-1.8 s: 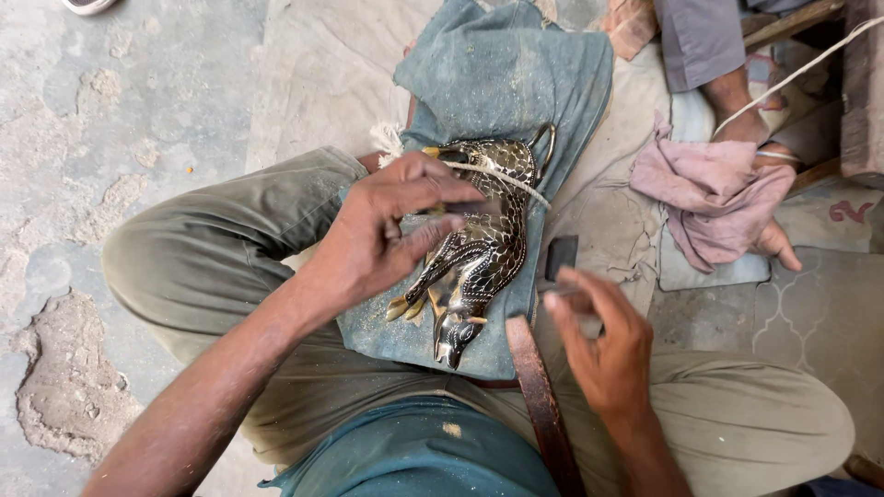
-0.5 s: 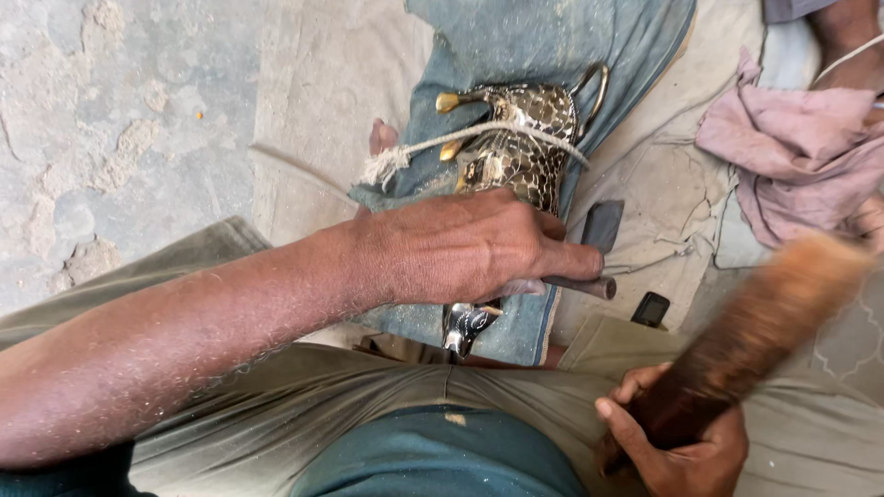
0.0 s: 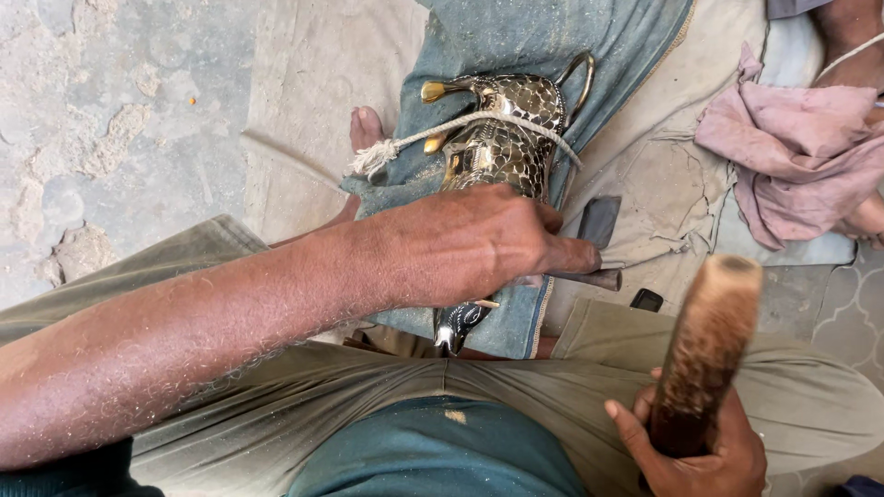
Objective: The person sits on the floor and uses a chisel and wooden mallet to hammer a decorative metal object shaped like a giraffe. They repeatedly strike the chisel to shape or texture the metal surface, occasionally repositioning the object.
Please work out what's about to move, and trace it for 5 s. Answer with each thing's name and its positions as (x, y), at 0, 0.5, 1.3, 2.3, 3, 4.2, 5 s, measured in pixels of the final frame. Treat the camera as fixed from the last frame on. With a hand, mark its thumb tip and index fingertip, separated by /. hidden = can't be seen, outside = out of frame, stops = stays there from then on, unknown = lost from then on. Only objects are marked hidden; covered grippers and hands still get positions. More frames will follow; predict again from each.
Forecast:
wooden mallet stick: (702, 366) (651, 366) (646, 372) (776, 396) (748, 341) (671, 349) (760, 355)
metal chisel: (577, 275) (574, 287) (571, 294) (549, 253) (560, 260) (565, 271) (550, 267)
left hand: (531, 257)/(599, 255) (536, 260)/(595, 261) (537, 266)/(600, 272) (525, 276)/(575, 232) (527, 277)/(574, 242) (520, 257)/(587, 245) (513, 257)/(570, 245)
right hand: (621, 414)/(663, 381) (613, 420)/(648, 400) (591, 421)/(635, 409) (652, 412)/(712, 369) (686, 390)/(710, 355) (631, 400)/(685, 367) (678, 381)/(678, 376)

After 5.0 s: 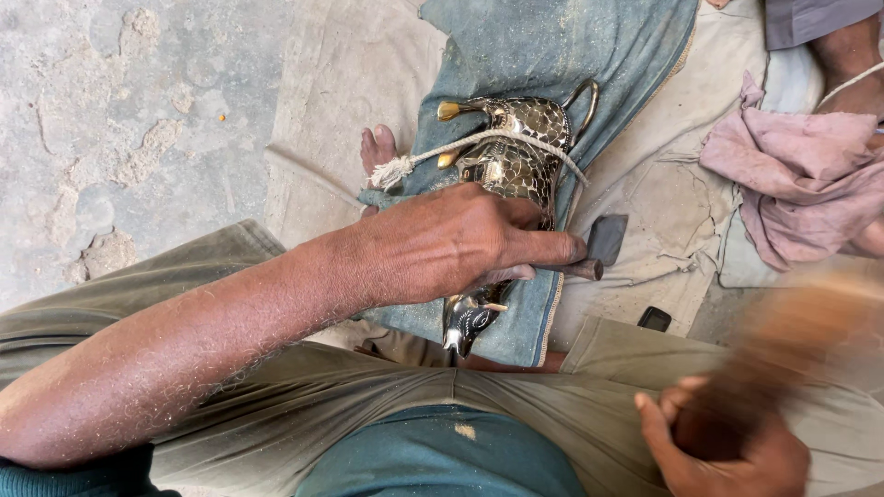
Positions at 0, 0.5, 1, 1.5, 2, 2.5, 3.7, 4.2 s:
wooden mallet stick: (767, 362) (790, 425) (653, 374) (795, 376) (709, 357) (700, 335) (673, 346) (782, 369)
metal chisel: (561, 268) (559, 271) (553, 281) (559, 234) (574, 268) (577, 262) (580, 258) (579, 253)
left hand: (525, 258)/(580, 247) (530, 257)/(581, 252) (531, 276)/(571, 272) (544, 262)/(577, 217) (544, 253)/(597, 245) (542, 246)/(607, 246) (551, 260)/(603, 245) (550, 251)/(605, 233)
right hand: (686, 389)/(686, 386) (620, 413)/(669, 388) (615, 414)/(661, 390) (671, 412)/(699, 392) (643, 409)/(676, 377) (632, 380)/(675, 351) (618, 396)/(652, 363) (670, 385)/(703, 371)

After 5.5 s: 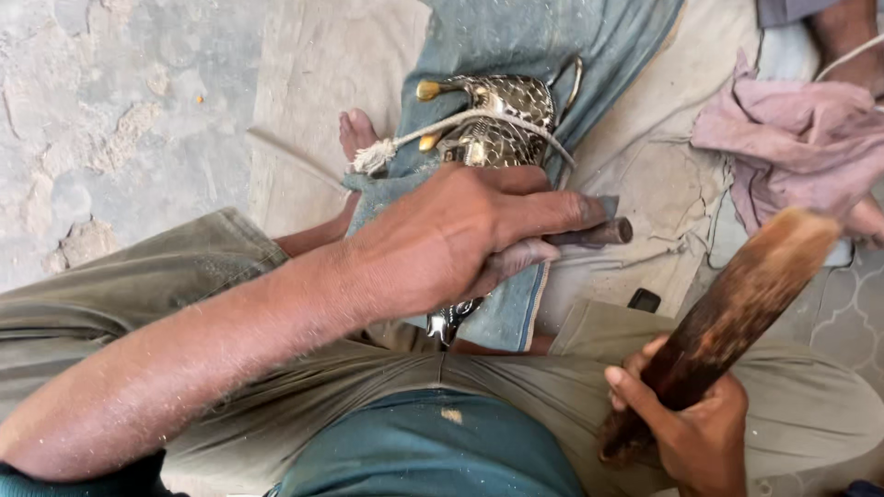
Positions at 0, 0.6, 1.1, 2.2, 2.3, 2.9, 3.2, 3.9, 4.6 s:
wooden mallet stick: (718, 331) (744, 277) (750, 263) (735, 265) (699, 248) (696, 255) (760, 256) (708, 253) (709, 260)
metal chisel: (583, 235) (603, 229) (604, 221) (607, 222) (607, 220) (606, 227) (601, 218) (591, 223) (577, 234)
patterned metal animal figurine: (490, 159) (499, 176) (486, 176) stops
left hand: (562, 261)/(594, 215) (578, 273)/(602, 206) (569, 260)/(600, 210) (571, 258)/(604, 212) (567, 256)/(601, 210) (575, 275)/(599, 210) (563, 259)/(597, 209) (562, 260)/(586, 215) (557, 268)/(574, 226)
right hand: (619, 368)/(641, 352) (734, 346)/(776, 315) (757, 327)/(802, 281) (727, 324)/(760, 278) (722, 323)/(760, 274) (722, 325)/(748, 282) (723, 319)/(762, 281) (736, 318)/(768, 272) (740, 331)/(775, 290)

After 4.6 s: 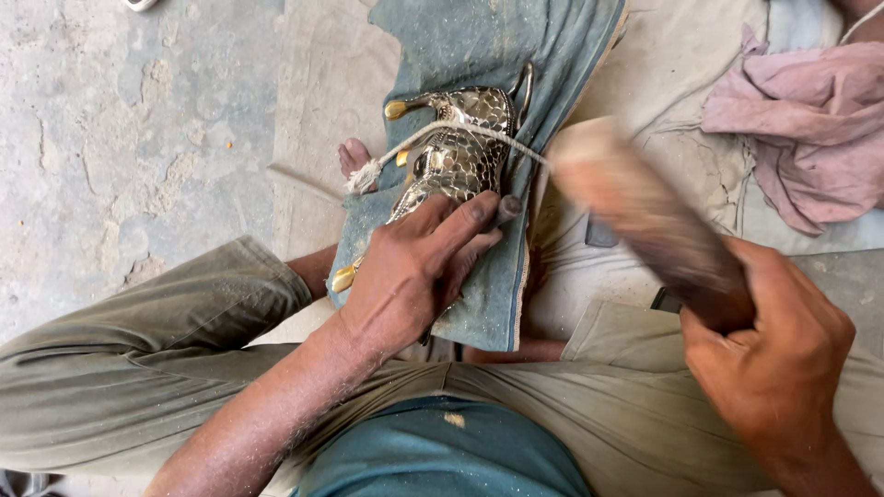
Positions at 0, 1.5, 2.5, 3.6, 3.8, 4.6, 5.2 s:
wooden mallet stick: (659, 231) (612, 247) (769, 207) (627, 254) (780, 220) (624, 257) (684, 236)
metal chisel: (501, 213) (487, 221) (501, 219) (495, 224) (498, 221) (494, 236) (497, 229)
left hand: (488, 248)/(495, 205) (480, 250)/(490, 201) (482, 252)/(491, 204) (480, 252)/(490, 210) stops
right hand: (700, 301)/(724, 253) (677, 304)/(678, 256) (669, 288)/(698, 256) (695, 309)/(699, 261) (675, 287)/(700, 260) (679, 320)/(688, 278) (663, 293)/(692, 256)

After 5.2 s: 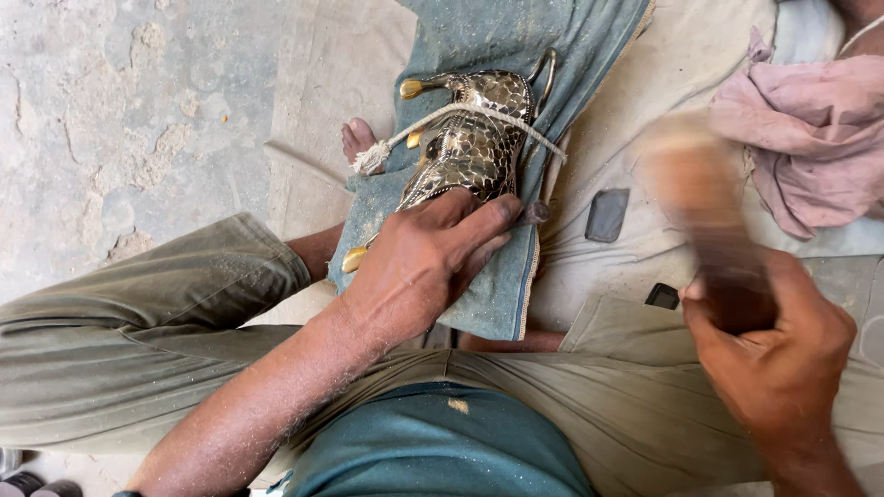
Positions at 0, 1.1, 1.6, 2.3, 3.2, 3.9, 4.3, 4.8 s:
wooden mallet stick: (711, 232) (659, 252) (751, 257) (665, 272) (673, 270) (778, 237) (736, 269) (719, 245)
metal chisel: (528, 215) (523, 228) (524, 228) (524, 238) (523, 214) (527, 216) (526, 218) (522, 176)
left hand: (505, 245)/(518, 206) (494, 253)/(518, 211) (463, 258)/(521, 211) (468, 266)/(525, 218) (480, 243)/(522, 194) (488, 238)/(525, 196) (491, 265)/(529, 199) (509, 216)/(520, 177)
right hand: (686, 288)/(717, 253) (689, 308)/(719, 261) (683, 296)/(712, 272) (682, 316)/(700, 279) (675, 338)/(726, 263) (675, 303)/(725, 260) (673, 328)/(717, 266) (685, 332)/(745, 262)

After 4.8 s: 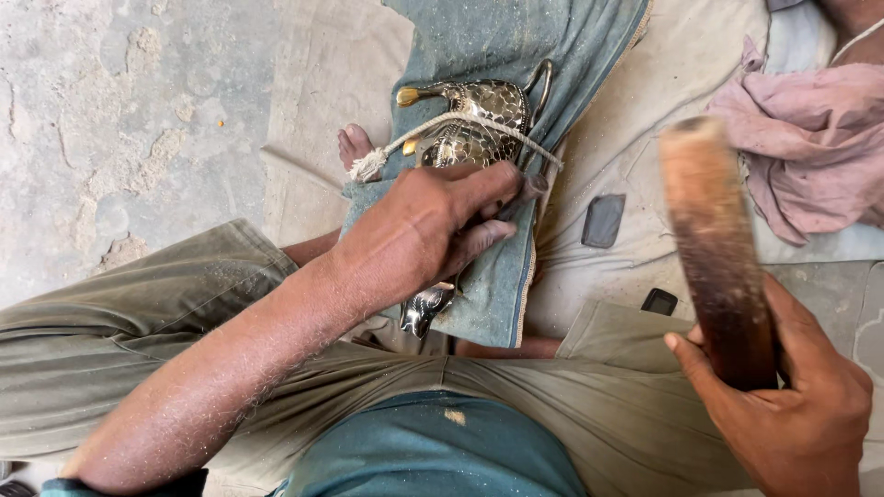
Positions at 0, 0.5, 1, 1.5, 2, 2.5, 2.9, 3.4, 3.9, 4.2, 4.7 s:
wooden mallet stick: (718, 260) (690, 268) (680, 260) (688, 259) (632, 316) (700, 300) (649, 330) (679, 342) (628, 333) (651, 342) (620, 333)
metal chisel: (522, 192) (533, 204) (537, 206) (526, 236) (476, 176) (514, 219) (509, 222) (508, 235) (508, 229) stops
patterned metal animal figurine: (464, 162) (464, 162) (464, 162) (464, 162) (431, 150) (430, 120) stops
left hand: (509, 232)/(520, 193) (512, 240)/(532, 192) (506, 239)/(532, 195) (488, 247)/(534, 210) (469, 209)/(485, 171) (480, 199)/(531, 200) (477, 236)/(534, 210) (484, 220)/(536, 218) (477, 234)/(539, 216) (473, 236)/(532, 216) (470, 242)/(528, 213)
right hand: (684, 346)/(745, 277) (694, 340)/(731, 254) (696, 331)/(739, 260) (670, 328)/(726, 265) (587, 350)/(612, 292) (558, 373)/(587, 330) (559, 351)/(593, 336) (565, 361)/(579, 364) (563, 373)/(592, 352) stops

